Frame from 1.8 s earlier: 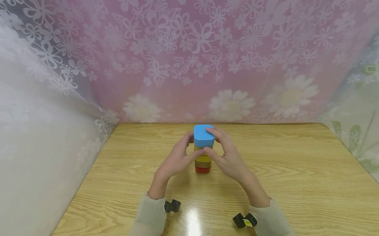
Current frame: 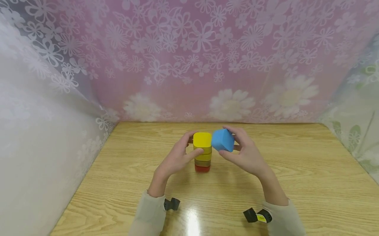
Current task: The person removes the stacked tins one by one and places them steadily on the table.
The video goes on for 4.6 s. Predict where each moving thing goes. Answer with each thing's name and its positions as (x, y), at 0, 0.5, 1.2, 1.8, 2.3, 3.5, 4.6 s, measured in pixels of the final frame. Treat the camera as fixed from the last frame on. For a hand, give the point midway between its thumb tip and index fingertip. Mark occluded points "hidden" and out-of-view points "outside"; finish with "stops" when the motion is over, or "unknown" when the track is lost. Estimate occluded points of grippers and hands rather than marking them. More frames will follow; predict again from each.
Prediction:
blue square tin: (223, 140) (226, 144) (226, 151) (225, 158) (223, 164) (220, 163) (220, 163)
right hand: (225, 140) (228, 143) (227, 150) (227, 157) (224, 163) (222, 159) (205, 146)

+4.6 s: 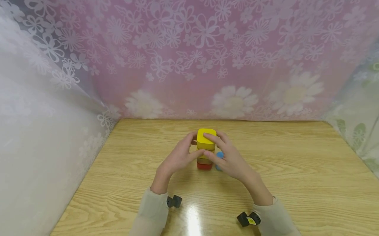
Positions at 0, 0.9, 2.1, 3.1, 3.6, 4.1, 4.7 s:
yellow square tin: (207, 138) (207, 139) (213, 140) (222, 142) (232, 145) (236, 148) (244, 150)
right hand: (208, 144) (209, 144) (214, 144) (223, 145) (231, 147) (235, 146) (243, 150)

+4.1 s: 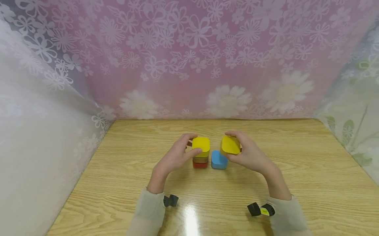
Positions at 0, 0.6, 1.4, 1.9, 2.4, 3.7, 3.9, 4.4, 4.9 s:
yellow square tin: (230, 146) (237, 148) (239, 159) (239, 161) (238, 160) (242, 159) stops
right hand: (229, 144) (237, 148) (240, 159) (240, 160) (239, 160) (222, 139) (216, 141) (205, 147) (201, 149)

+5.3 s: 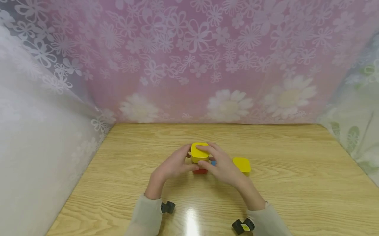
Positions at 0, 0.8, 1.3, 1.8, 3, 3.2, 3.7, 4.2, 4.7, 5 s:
yellow square tin: (200, 152) (201, 152) (202, 152) (207, 152) (240, 154) (246, 155) (260, 160) (264, 163) (263, 167) (263, 167)
right hand: (201, 154) (201, 155) (203, 155) (207, 155) (242, 152) (248, 155) (260, 160) (266, 164) (265, 169) (265, 169)

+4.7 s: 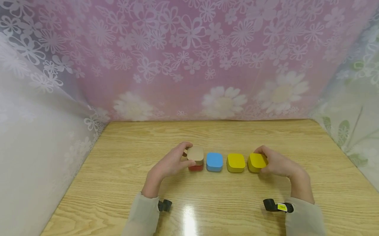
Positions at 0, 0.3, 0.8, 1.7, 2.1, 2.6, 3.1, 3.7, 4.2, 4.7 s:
gold square tin: (195, 156) (195, 156) (195, 156) (195, 156) (195, 156) (193, 156) (195, 156) (197, 156) (209, 151) (227, 144)
right hand: (259, 164) (259, 165) (255, 155) (214, 150) (202, 156) (200, 158) (199, 160) (200, 157) (212, 150) (230, 142)

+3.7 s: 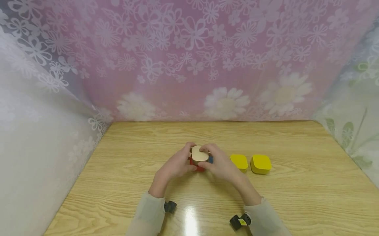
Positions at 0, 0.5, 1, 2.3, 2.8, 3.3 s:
gold square tin: (200, 155) (211, 150) (229, 143) (274, 144) (279, 155) (284, 161)
right hand: (203, 157) (214, 151) (232, 143) (277, 141) (279, 154) (286, 161)

